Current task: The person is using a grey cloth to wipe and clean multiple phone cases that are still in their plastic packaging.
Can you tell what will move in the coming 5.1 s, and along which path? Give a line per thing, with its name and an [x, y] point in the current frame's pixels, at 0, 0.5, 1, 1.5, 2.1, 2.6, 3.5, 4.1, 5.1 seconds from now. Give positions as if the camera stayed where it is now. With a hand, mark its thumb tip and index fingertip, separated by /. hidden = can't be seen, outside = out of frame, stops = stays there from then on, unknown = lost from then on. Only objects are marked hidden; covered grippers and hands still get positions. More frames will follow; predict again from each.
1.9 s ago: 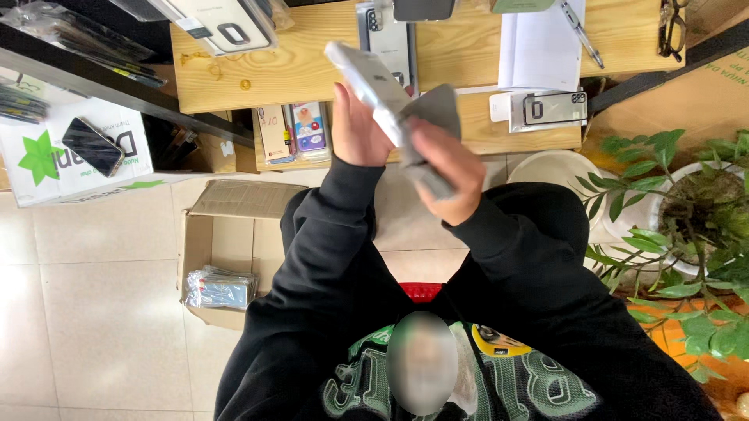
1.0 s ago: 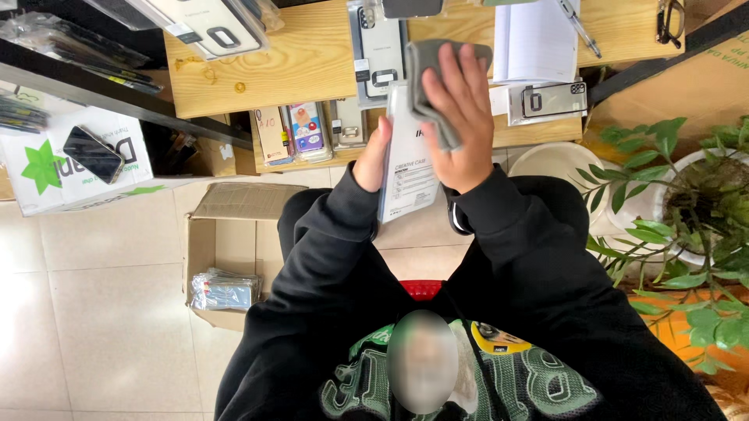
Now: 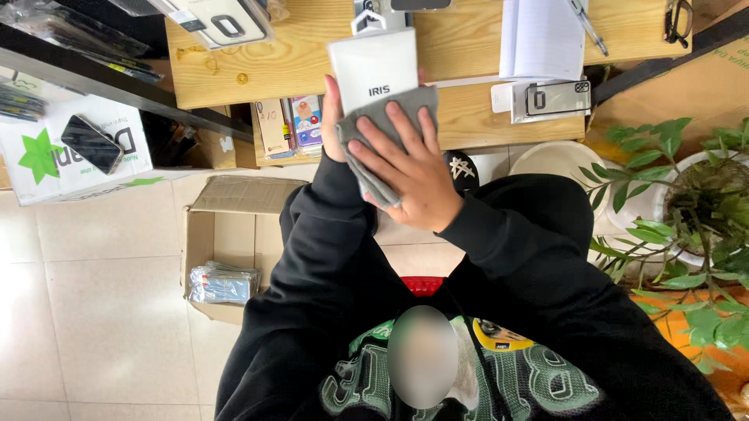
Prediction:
grey cloth: [386, 138] [367, 159] [417, 80] [379, 128] [394, 161] [460, 79] [454, 82] [368, 150] [466, 95]
packaged blue-rimmed phone case: [379, 99] [335, 90] [418, 162] [376, 94] [333, 87] [437, 91] [399, 102] [348, 80] [322, 89]
left hand: [322, 79]/[401, 55] [279, 69]/[348, 37] [408, 112]/[431, 97] [328, 79]/[385, 66] [276, 66]/[342, 32] [430, 135]/[430, 72] [376, 98]/[385, 43] [294, 62]/[369, 35] [268, 58]/[332, 30]
right hand: [360, 192]/[348, 143] [381, 192]/[354, 169] [404, 147]/[399, 73] [362, 186]/[345, 139] [417, 167]/[379, 139] [472, 89]/[451, 33] [462, 103]/[447, 53] [353, 210]/[333, 169] [513, 65]/[501, 47]

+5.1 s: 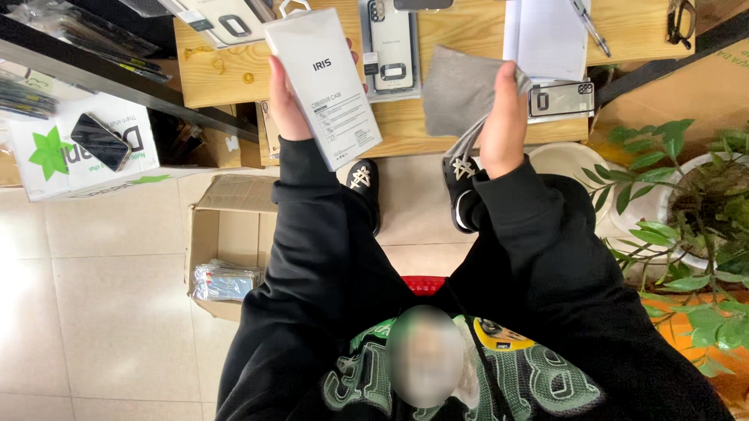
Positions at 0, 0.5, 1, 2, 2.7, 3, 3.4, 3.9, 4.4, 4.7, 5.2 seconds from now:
grey cloth: [466, 96] [432, 135] [424, 117] [414, 98] [435, 106] [428, 106] [491, 77] [479, 67] [497, 62] [548, 45] [536, 58]
packaged blue-rimmed phone case: [324, 89] [369, 84] [388, 70] [387, 41] [383, 31] stops
packaged gold-rimmed phone case: [349, 111] [349, 111] [349, 111] [349, 111] [349, 111] [349, 111] [349, 111] [353, 100] [427, 115] [457, 188] [473, 128]
left hand: [272, 59]/[334, 32] [394, 61]/[354, 67] [364, 55]/[356, 63] [378, 68]/[371, 61] [404, 79]/[403, 98] [387, 77]/[381, 84] [407, 140]/[392, 141] [377, 130]/[340, 116] [440, 144]/[408, 137] [448, 172]/[421, 139] [440, 107]/[418, 93]
right hand: [512, 67]/[501, 49] [439, 90]/[440, 89] [443, 69]/[431, 75] [425, 56]/[427, 75] [456, 73]/[442, 73] [452, 75]/[444, 76] [525, 43]/[507, 44] [514, 36]/[504, 41] [526, 31]/[524, 52] [591, 22]/[568, 22] [520, 46]/[497, 59]

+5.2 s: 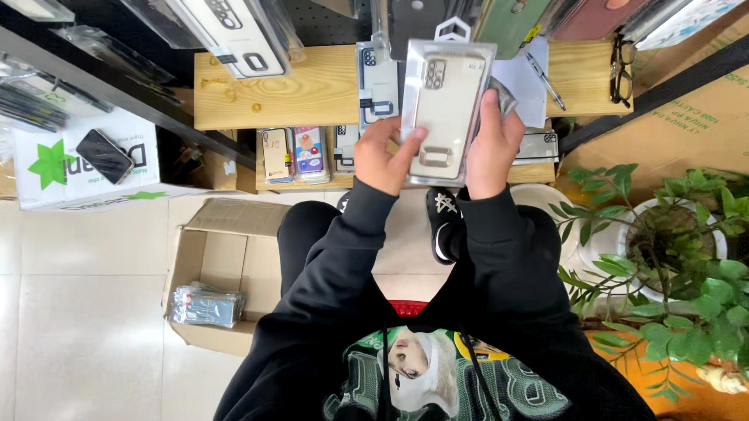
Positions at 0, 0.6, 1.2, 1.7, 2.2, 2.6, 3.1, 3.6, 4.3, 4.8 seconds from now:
grey cloth: [501, 98] [467, 111] [458, 121] [424, 106] [402, 143] [372, 184] [426, 178] [423, 132] [415, 134] [384, 205]
packaged gold-rimmed phone case: [445, 112] [399, 120] [368, 129] [393, 159] [391, 139] [366, 119] [342, 117] [406, 180] [386, 147] [371, 128]
left hand: [425, 136]/[407, 124] [377, 108]/[432, 102] [340, 129]/[413, 100] [402, 141]/[431, 135] [378, 151]/[399, 158] [328, 125]/[387, 108] [306, 112]/[353, 85] [419, 170]/[434, 170] [372, 141]/[409, 125] [329, 124]/[393, 108]
right hand: [489, 88]/[471, 98] [473, 108]/[455, 103] [489, 105]/[477, 107] [414, 148]/[424, 109] [374, 193]/[374, 145] [355, 226]/[342, 193] [455, 180]/[461, 170] [412, 183]/[395, 132] [391, 180]/[386, 139] [375, 252]/[352, 226]

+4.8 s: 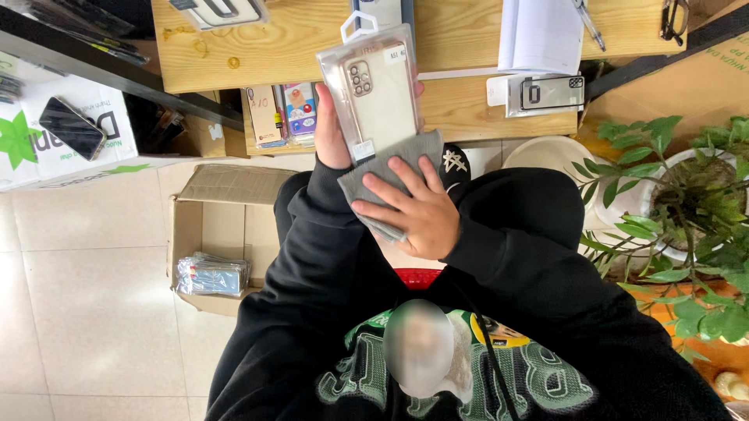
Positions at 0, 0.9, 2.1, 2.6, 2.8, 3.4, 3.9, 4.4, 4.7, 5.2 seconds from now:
grey cloth: [389, 178] [437, 94] [390, 153] [474, 128] [496, 105] [410, 168] [466, 199] [480, 107] [437, 132] [460, 142]
packaged gold-rimmed phone case: [374, 108] [407, 154] [383, 96] [356, 102] [411, 141] [387, 124] [364, 113] [423, 137] [367, 101] [371, 93]
left hand: [319, 86]/[397, 59] [407, 124]/[430, 91] [326, 88]/[404, 65] [297, 71]/[358, 35] [382, 96]/[413, 89] [358, 85]/[393, 98] [316, 66]/[348, 49] [384, 92]/[404, 86] [299, 72]/[332, 48] [299, 86]/[386, 38]
right hand: [381, 231]/[353, 204] [431, 163]/[417, 88] [374, 210]/[355, 170] [532, 135]/[492, 100] [536, 136]/[512, 97] [434, 241]/[395, 184] [526, 199]/[458, 168] [482, 138]/[478, 78] [435, 150]/[425, 107] [469, 135]/[439, 105]

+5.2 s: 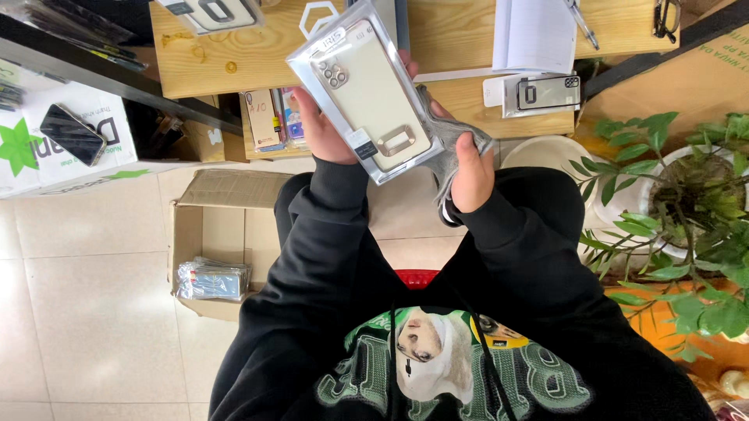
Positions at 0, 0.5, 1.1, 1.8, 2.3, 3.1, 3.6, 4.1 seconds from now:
grey cloth: [454, 143] [445, 159] [450, 137] [447, 138] [444, 138] [454, 87] [412, 132] [396, 165]
packaged gold-rimmed phone case: [365, 96] [328, 95] [349, 122] [352, 128] [354, 130] [424, 145] [401, 116] [348, 101]
left hand: [294, 90]/[379, 42] [254, 99]/[332, 41] [279, 104]/[370, 79] [288, 102]/[376, 86] [289, 102]/[380, 91] [411, 106]/[437, 93] [364, 83]/[417, 77] [310, 71]/[347, 44]
right hand: [463, 135]/[434, 107] [477, 136]/[477, 120] [503, 106]/[496, 87] [503, 107]/[478, 90] [507, 105]/[471, 90] [453, 146]/[441, 74] [381, 195]/[363, 141] [415, 179]/[401, 145]

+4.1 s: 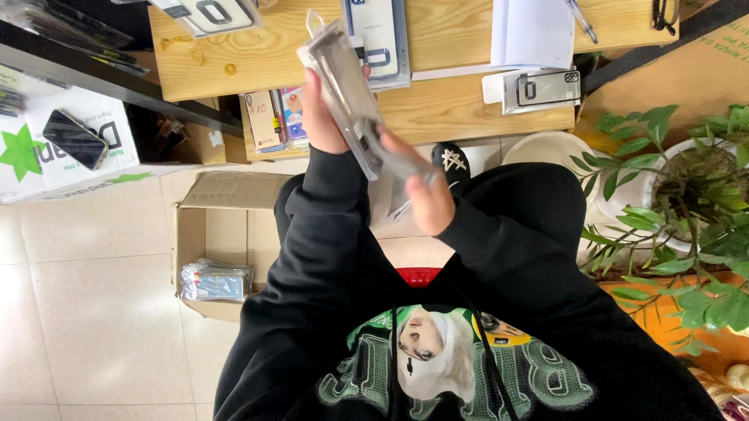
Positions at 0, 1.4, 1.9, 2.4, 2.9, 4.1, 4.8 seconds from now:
grey cloth: [396, 166] [384, 170] [461, 117] [447, 114] [395, 131] [390, 142] [389, 148]
packaged gold-rimmed phone case: [346, 103] [333, 102] [381, 113] [417, 125] [366, 83] [344, 107] [355, 106]
left hand: [309, 75]/[344, 47] [282, 66]/[305, 51] [372, 78]/[349, 49] [435, 122]/[393, 60] [375, 84]/[341, 49] [287, 83]/[318, 79] [297, 103]/[333, 81]
right hand: [415, 179]/[400, 146] [386, 208]/[367, 178] [517, 110]/[479, 85] [448, 137]/[441, 91] [395, 156]/[386, 122] [376, 197]/[363, 145] [371, 205]/[366, 152]

